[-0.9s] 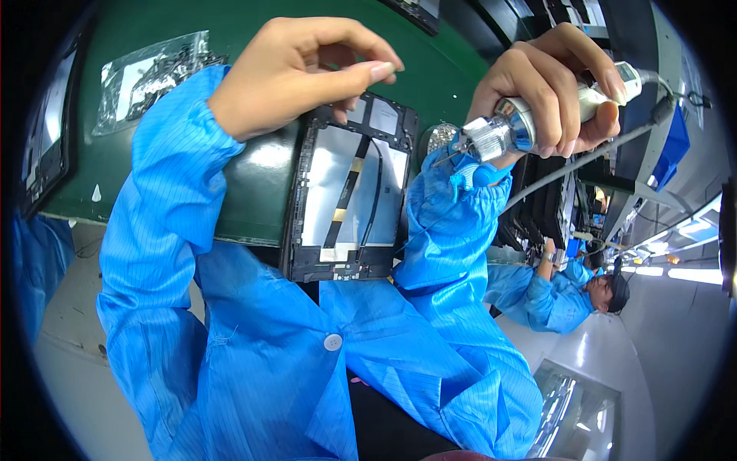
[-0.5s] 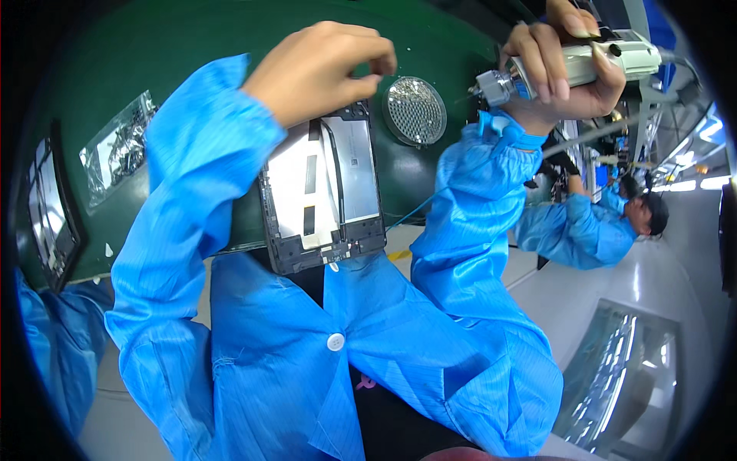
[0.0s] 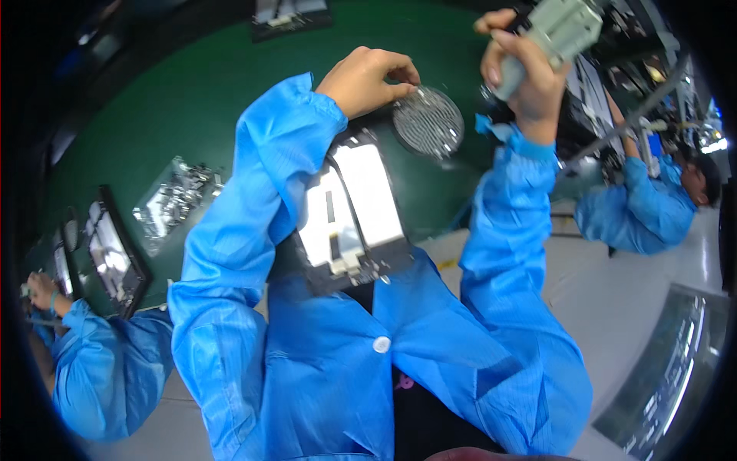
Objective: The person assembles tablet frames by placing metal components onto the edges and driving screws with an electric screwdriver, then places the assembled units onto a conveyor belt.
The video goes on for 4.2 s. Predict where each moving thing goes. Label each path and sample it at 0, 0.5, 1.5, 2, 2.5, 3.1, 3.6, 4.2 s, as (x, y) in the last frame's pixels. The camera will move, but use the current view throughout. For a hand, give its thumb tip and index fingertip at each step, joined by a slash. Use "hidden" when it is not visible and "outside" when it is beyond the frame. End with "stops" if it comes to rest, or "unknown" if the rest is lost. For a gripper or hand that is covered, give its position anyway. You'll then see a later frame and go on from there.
pale green electric screwdriver: (547, 40) (523, 51) (501, 48) (490, 47) (481, 50) (484, 52) (483, 50) (486, 57)
black tablet frame with silver panel: (290, 13) (284, 6) (92, 272) (111, 260) stops
small metal bracket: hidden hidden hidden hidden (218, 198) (177, 209) (238, 163) (257, 131)
left hand: (412, 90)/(412, 79) (277, 10)/(236, 23) (89, 306)/(81, 297) (175, 220)/(166, 217) (216, 207)/(209, 203) (177, 205)/(181, 203) (222, 158)/(231, 145) (245, 134)/(247, 129)
right hand: (503, 34)/(491, 27) (479, 50)/(477, 36) (461, 47)/(449, 30) (449, 47)/(436, 35) (446, 47)/(430, 36) (451, 45)/(433, 32) (448, 48)/(433, 38) (448, 51)/(438, 39)

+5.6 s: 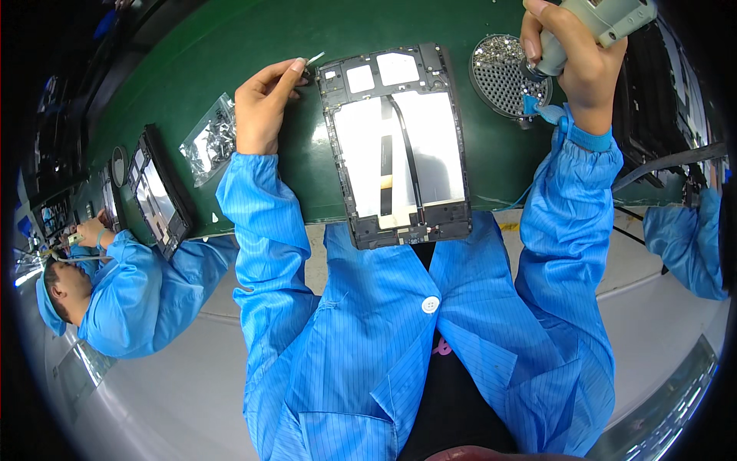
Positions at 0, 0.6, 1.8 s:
pale green electric screwdriver: (582, 25) (610, 35) (564, 67)
right hand: (537, 4)/outside (583, 5)/outside (572, 23)/(554, 20)

